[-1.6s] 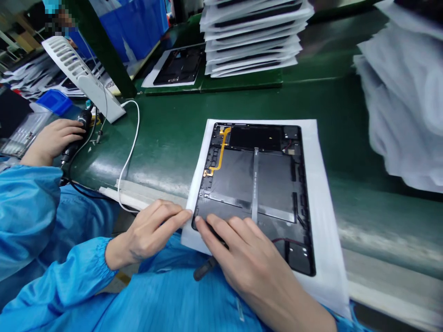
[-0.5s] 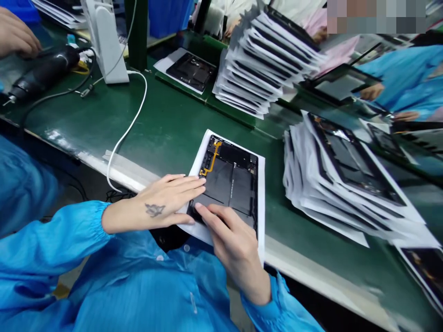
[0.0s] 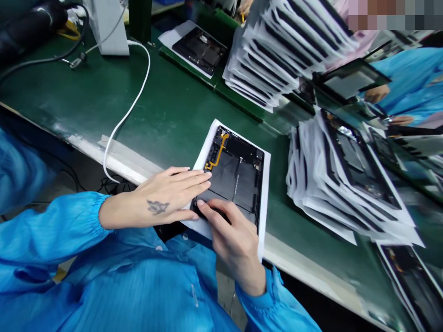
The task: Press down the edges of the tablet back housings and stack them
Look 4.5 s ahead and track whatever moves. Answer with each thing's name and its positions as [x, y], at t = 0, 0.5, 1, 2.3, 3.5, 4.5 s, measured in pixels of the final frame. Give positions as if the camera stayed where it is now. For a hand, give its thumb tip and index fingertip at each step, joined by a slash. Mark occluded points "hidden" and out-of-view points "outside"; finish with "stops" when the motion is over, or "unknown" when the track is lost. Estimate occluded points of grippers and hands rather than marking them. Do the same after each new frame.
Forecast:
black tweezers: hidden hidden hidden [255, 262] [261, 252] [254, 264]
left hand: [199, 213]/[211, 187] [198, 214]/[211, 187] [192, 214]/[208, 183] [188, 214]/[203, 207] [202, 215]/[206, 209] [198, 216]/[214, 211]
right hand: [211, 212]/[197, 202] [207, 213]/[198, 213] [223, 225]/[214, 210] [229, 231]/[226, 224] [235, 229]/[227, 227] [231, 238]/[222, 233]

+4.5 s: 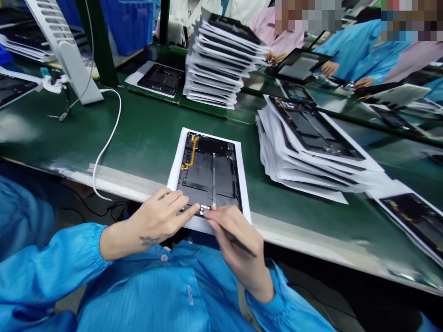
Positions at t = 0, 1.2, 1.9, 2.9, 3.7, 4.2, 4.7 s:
black tablet housing on white sheet: [210, 175] [210, 175] [210, 175] [210, 175] [202, 173] [156, 40] [163, 77]
left hand: [182, 211]/[196, 204] [183, 212]/[189, 182] [186, 212]/[186, 182] [174, 219]/[174, 197] [193, 152]/[187, 165] [144, 25]/[138, 26] [161, 50]/[154, 44]
right hand: [212, 222]/[201, 219] [198, 200]/[178, 188] [191, 205]/[179, 203] [197, 209]/[189, 193] [200, 210]/[180, 205] [220, 180]/[211, 186] unknown

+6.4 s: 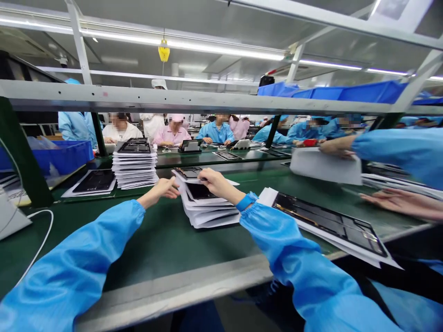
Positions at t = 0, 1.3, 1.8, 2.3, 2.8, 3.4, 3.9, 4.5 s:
black tablet housing on white sheet: [196, 175] [138, 249] stops
black tweezers: hidden [127, 324] [134, 324] outside [109, 316] [115, 313] [108, 331] outside
left hand: [182, 182]/[181, 186] [92, 326]/[96, 319] [92, 312]/[96, 317] [94, 321]/[94, 322] [101, 289]/[94, 305] [95, 292]/[99, 286] [93, 292]/[96, 294] [87, 301]/[94, 298]
right hand: [193, 186]/[191, 178] [120, 318]/[101, 311] [125, 313]/[110, 307] [118, 327]/[102, 313] [122, 294]/[104, 297] [115, 288]/[104, 305] [116, 290]/[100, 294] [109, 302]/[100, 300]

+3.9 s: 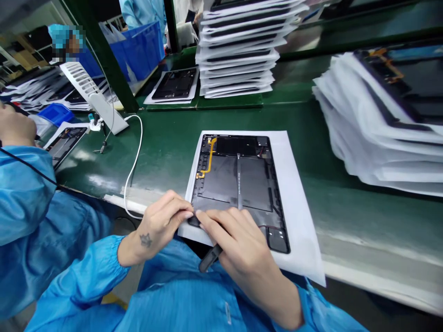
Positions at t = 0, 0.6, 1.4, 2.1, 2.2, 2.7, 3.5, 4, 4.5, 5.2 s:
black tweezers: [212, 256] [204, 257] hidden hidden hidden hidden hidden hidden [293, 290] [251, 245]
left hand: [190, 211]/[193, 214] [185, 214]/[190, 214] [185, 221]/[194, 209] [201, 229]/[210, 200] [202, 229]/[211, 201] [203, 227]/[211, 201] [200, 225]/[208, 201] [197, 224]/[204, 198] [176, 223]/[190, 215] [181, 223]/[199, 215]
right hand: [216, 223]/[197, 216] [208, 229]/[196, 216] [212, 223]/[200, 203] [218, 224]/[197, 217] [217, 224]/[197, 219] [214, 225]/[197, 219] [198, 223]/[207, 228] [199, 226]/[203, 226] [270, 272]/[223, 239] [243, 255]/[225, 247]

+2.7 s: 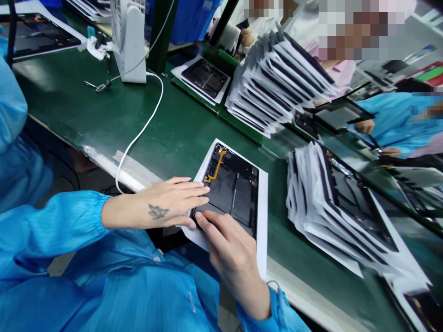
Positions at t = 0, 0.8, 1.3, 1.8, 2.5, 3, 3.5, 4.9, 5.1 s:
black tweezers: hidden hidden hidden [296, 305] [257, 259] [238, 238] [235, 244] [278, 262] [268, 261]
left hand: [196, 225]/[213, 204] [196, 223]/[207, 202] [190, 220]/[205, 198] [173, 213]/[190, 211] [181, 215]/[198, 213] [189, 231]/[204, 219] [182, 221]/[199, 216] [223, 176]/[204, 154] [215, 174]/[207, 177]
right hand: [210, 226]/[194, 216] [199, 222]/[198, 226] [203, 226]/[198, 224] [295, 293]/[236, 248] [225, 258]/[223, 251] [218, 221]/[209, 223] [218, 229]/[210, 230] [260, 243]/[244, 236] [254, 242]/[236, 235]

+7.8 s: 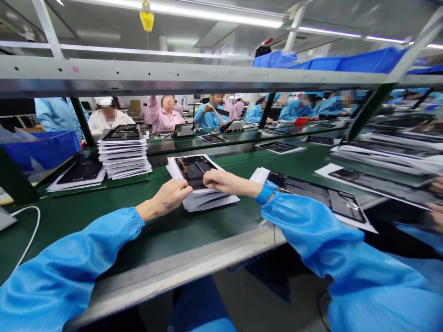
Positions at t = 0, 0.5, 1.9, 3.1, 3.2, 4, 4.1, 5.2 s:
black tablet housing on white sheet: [199, 172] [189, 168] [140, 239] stops
black tweezers: hidden hidden [145, 305] [122, 316] [118, 318] [118, 300] [119, 298] [110, 321]
left hand: [183, 190]/[186, 196] [175, 160]/[182, 174] [94, 293]/[93, 303] [96, 302]/[99, 304] [96, 302]/[100, 303] [91, 289]/[96, 284] [91, 289]/[97, 284] [89, 291]/[95, 290]
right hand: [204, 188]/[204, 185] [196, 178]/[196, 182] [135, 293]/[118, 292] [114, 291]/[109, 299] [116, 287]/[109, 302] [112, 283]/[104, 297] [109, 282]/[105, 296] [112, 288]/[102, 288]

